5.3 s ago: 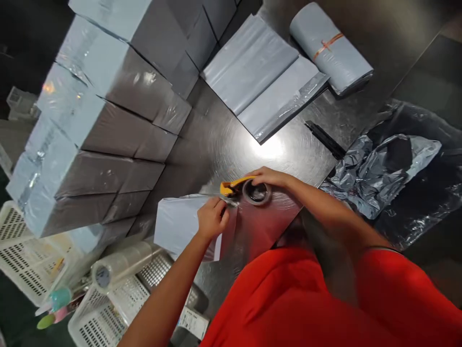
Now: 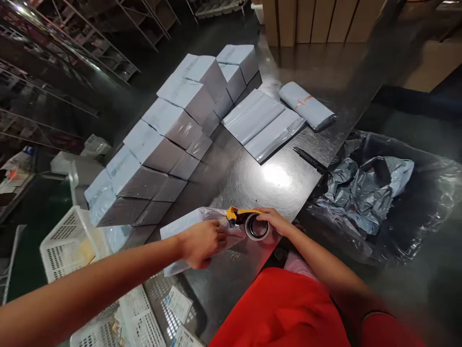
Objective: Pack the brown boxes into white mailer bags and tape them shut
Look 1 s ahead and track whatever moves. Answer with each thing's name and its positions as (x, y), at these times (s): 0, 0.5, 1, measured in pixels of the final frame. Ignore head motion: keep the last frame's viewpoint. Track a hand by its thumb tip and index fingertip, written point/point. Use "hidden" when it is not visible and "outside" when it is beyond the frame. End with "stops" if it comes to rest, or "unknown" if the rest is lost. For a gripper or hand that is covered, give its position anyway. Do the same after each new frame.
yellow tape dispenser with clear tape: (251, 222) (267, 241) (252, 269)
left hand: (210, 258)/(220, 249) (215, 221)/(217, 220) unknown
right hand: (256, 216)/(249, 211) (272, 242)/(262, 229) (258, 267)/(253, 252)

